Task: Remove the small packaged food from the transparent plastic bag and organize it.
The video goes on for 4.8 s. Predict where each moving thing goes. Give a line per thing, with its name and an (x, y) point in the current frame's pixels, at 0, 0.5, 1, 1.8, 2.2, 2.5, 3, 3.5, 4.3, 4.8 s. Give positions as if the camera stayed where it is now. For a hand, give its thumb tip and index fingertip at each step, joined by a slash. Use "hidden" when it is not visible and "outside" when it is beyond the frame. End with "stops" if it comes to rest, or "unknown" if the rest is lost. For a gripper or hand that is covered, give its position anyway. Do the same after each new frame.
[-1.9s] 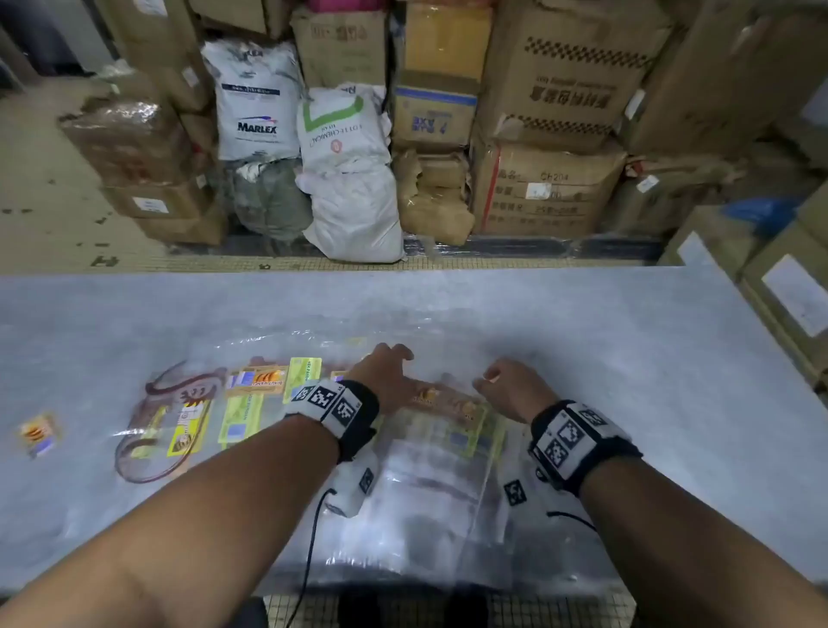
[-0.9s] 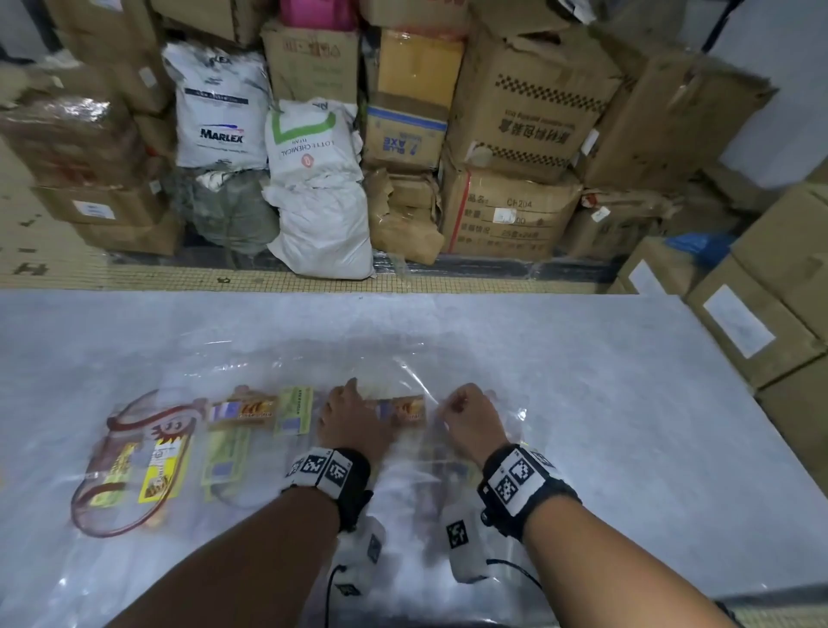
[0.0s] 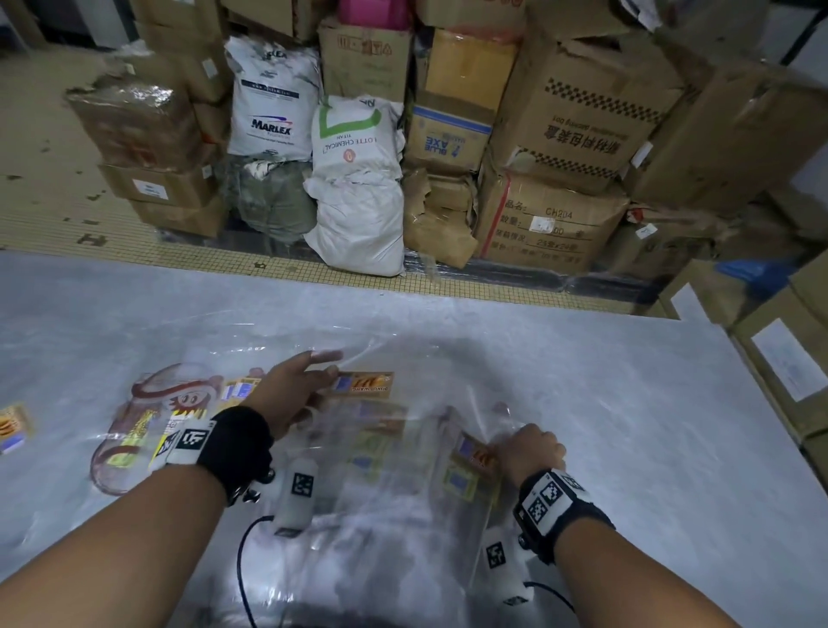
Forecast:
clear bags with orange labels (bunch): (365, 386) (395, 399) (363, 388) (224, 405) (276, 405) (257, 409) (198, 387) (106, 400) (160, 420) (186, 401)
left hand: (334, 366)/(342, 353) (366, 367)/(371, 361) (336, 354)/(333, 355) (204, 373)/(208, 377) (250, 374)/(250, 379) (229, 377)/(233, 386) (161, 361)/(152, 350) (68, 374)/(73, 368) (120, 387)/(123, 395) (150, 380)/(146, 373)
right hand: (495, 437)/(523, 437) (447, 380)/(454, 367) (446, 354)/(441, 362) (380, 407)/(383, 392) (325, 388)/(323, 367) (303, 371)/(305, 346) (299, 350)/(300, 341) (262, 407)/(299, 388) (237, 408)/(224, 385) (207, 390)/(221, 395)

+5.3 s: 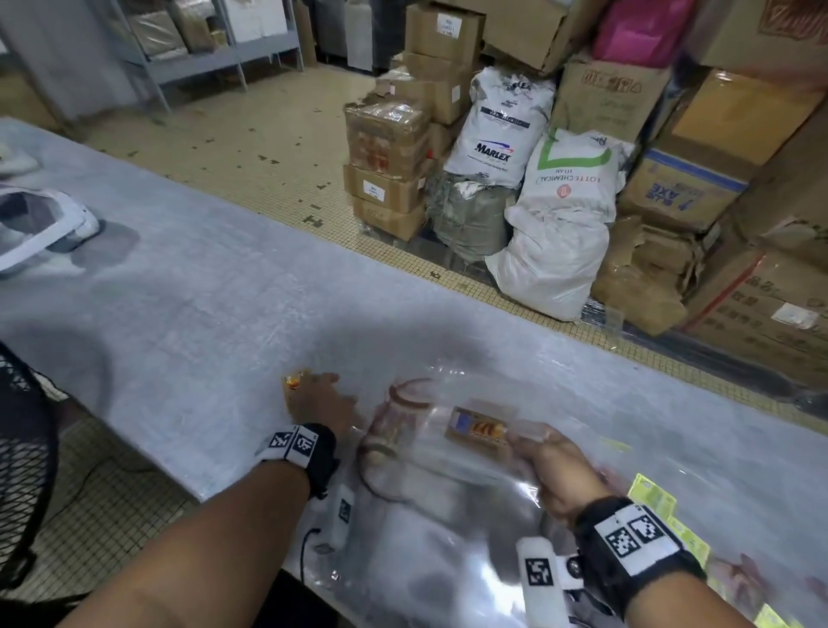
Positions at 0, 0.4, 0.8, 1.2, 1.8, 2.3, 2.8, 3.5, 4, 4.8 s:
clear bags with orange labels (bunch): (479, 431) (494, 433) (500, 434) (524, 435) (543, 443) (559, 457) (570, 468) (608, 498) (614, 515) (652, 518)
clear bag with orange label: (296, 382) (298, 381) (380, 372) (475, 393) (542, 398) (540, 436) (560, 446) hidden hidden hidden
clear bag with orange label: hidden hidden hidden hidden hidden (498, 429) (498, 429) (498, 429) (505, 430) (545, 421)
left hand: (355, 394)/(338, 377) (329, 396)/(312, 380) (386, 358)/(381, 380) (491, 381)/(486, 424) (534, 375)/(533, 421) (555, 448)/(534, 472) (560, 453)/(535, 426) (570, 462)/(572, 413) (541, 455)/(520, 427) (534, 427)/(519, 415)
right hand: (502, 437)/(505, 432) (525, 442)/(523, 428) (526, 439)/(527, 432) (534, 433)/(538, 431) (552, 448)/(547, 448) (631, 418)/(577, 437) (601, 465)/(597, 452) (646, 500)/(652, 485) (640, 527)/(648, 486) (686, 532)/(681, 489)

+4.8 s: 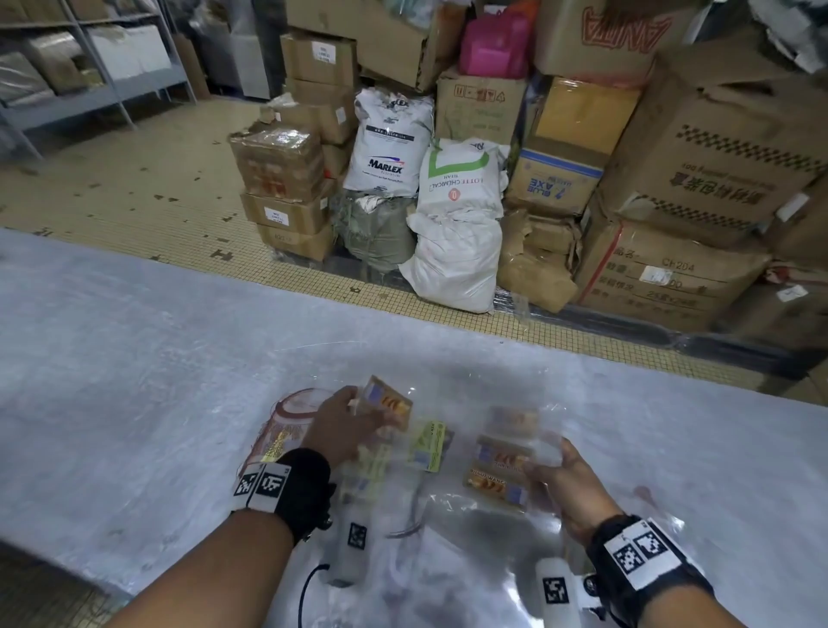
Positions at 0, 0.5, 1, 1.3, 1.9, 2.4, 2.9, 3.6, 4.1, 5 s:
clear bags with orange labels (bunch): (502, 469) (502, 493) (521, 488) (525, 494) (541, 466) (557, 461) (659, 496) (757, 461) (819, 464) outside
clear bag with orange label: (387, 403) (493, 440) (489, 406) (520, 448) (555, 438) (570, 436) (673, 471) (823, 445) outside hidden
left hand: (390, 411)/(379, 404) (475, 426)/(451, 418) (466, 403)/(477, 422) (497, 424)/(477, 442) (507, 430)/(479, 421) (506, 440)/(505, 416) (513, 466)/(502, 454) (733, 455)/(743, 443) (822, 432)/(801, 396) outside
right hand: (528, 474)/(522, 437) (533, 433)/(542, 435) (559, 470)/(553, 451) (589, 444)/(546, 456) (571, 463)/(567, 455) (580, 478)/(583, 454) (683, 514)/(695, 481) (779, 499)/(768, 456) outside outside

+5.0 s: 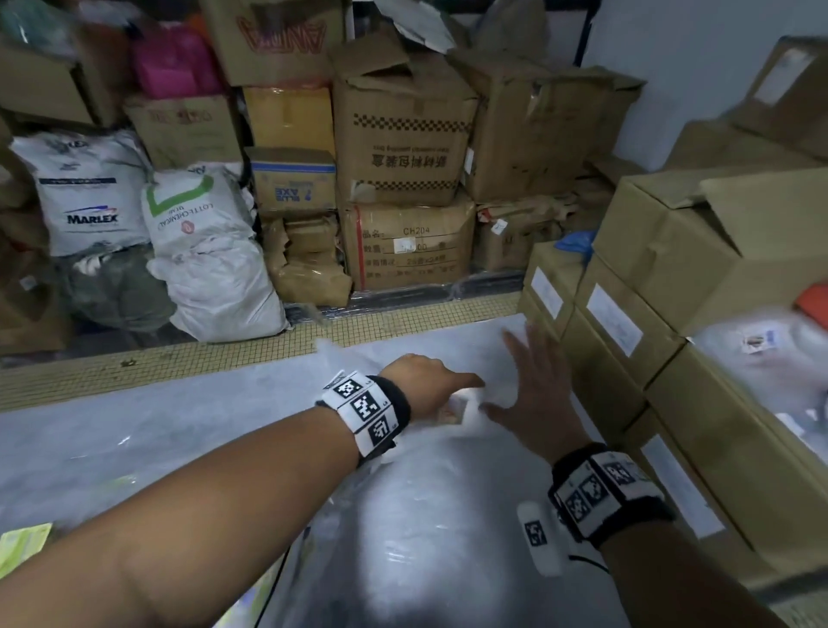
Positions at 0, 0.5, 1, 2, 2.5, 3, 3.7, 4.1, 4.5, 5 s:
clear bags with orange labels (bunch): (450, 412) (463, 407) (467, 395) (465, 381) (466, 373) (466, 378) (460, 382) (458, 382) (458, 376) (457, 375)
left hand: (457, 389)/(485, 371) (434, 385)/(448, 357) (432, 363)/(440, 353) (407, 371)/(415, 350) (405, 357)/(420, 339) (392, 352)/(409, 341) (391, 350)/(395, 336) (403, 353)/(402, 334) (401, 345)/(389, 334) (419, 351)/(425, 325)
right hand: (478, 405)/(504, 333) (510, 377)/(500, 375) (492, 367)/(486, 359) (501, 371)/(509, 353) (545, 379)/(560, 370) (514, 378)/(529, 347) (507, 374)/(508, 354) (506, 383)/(512, 365) stops

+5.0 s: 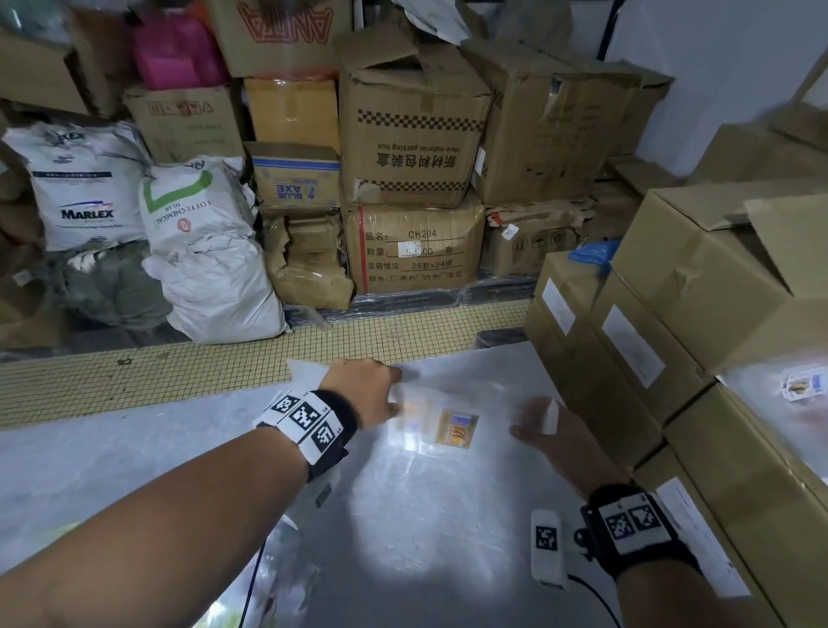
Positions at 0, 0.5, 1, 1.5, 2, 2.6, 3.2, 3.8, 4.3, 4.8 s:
clear bags with orange labels (bunch): (450, 426) (459, 429) (444, 428) (432, 437) (454, 418) (453, 385) (459, 391) (461, 393) stops
left hand: (407, 397)/(416, 364) (418, 406)/(429, 382) (407, 400)/(423, 380) (403, 422)/(412, 407) (393, 383)/(404, 371) (381, 366)/(366, 350) (378, 397)/(350, 387) (371, 387)/(358, 388) (385, 389)/(377, 387) (379, 389)/(369, 387)
right hand: (508, 430)/(517, 413) (479, 431)/(507, 392) (482, 403)/(493, 400) (498, 416)/(498, 416) (521, 393)/(522, 400) (517, 372)/(518, 378) (512, 374)/(532, 373) (517, 380)/(536, 384) (515, 379)/(534, 384) (520, 378)/(539, 374)

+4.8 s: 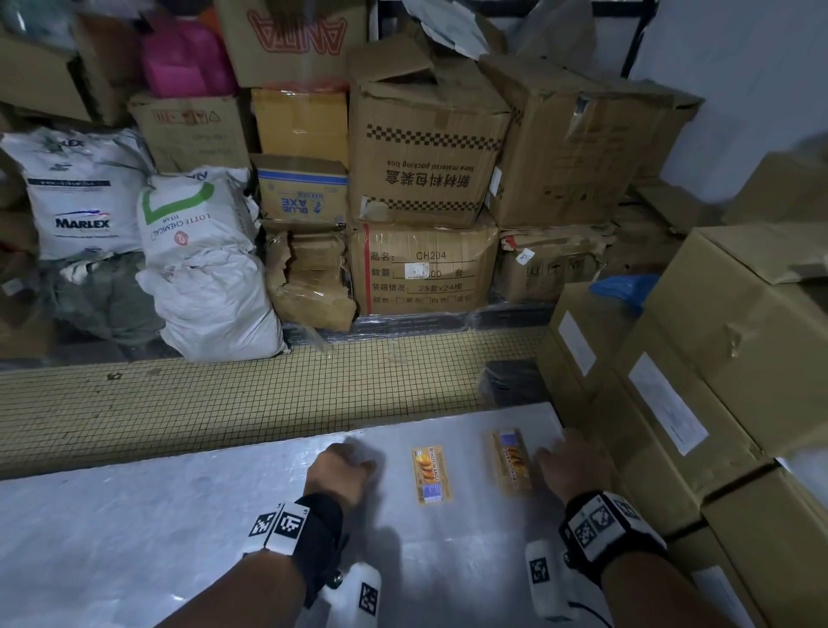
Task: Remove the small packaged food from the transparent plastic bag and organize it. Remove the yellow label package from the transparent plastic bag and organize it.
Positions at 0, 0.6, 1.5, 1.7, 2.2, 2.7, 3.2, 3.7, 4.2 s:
clear bags with orange labels (bunch): (472, 469) (458, 479) stops
left hand: (368, 462)/(356, 456) (304, 452)/(295, 441) outside outside outside outside outside outside outside
right hand: (538, 450)/(560, 444) (488, 421)/(495, 417) outside/(122, 601) outside outside outside outside outside outside

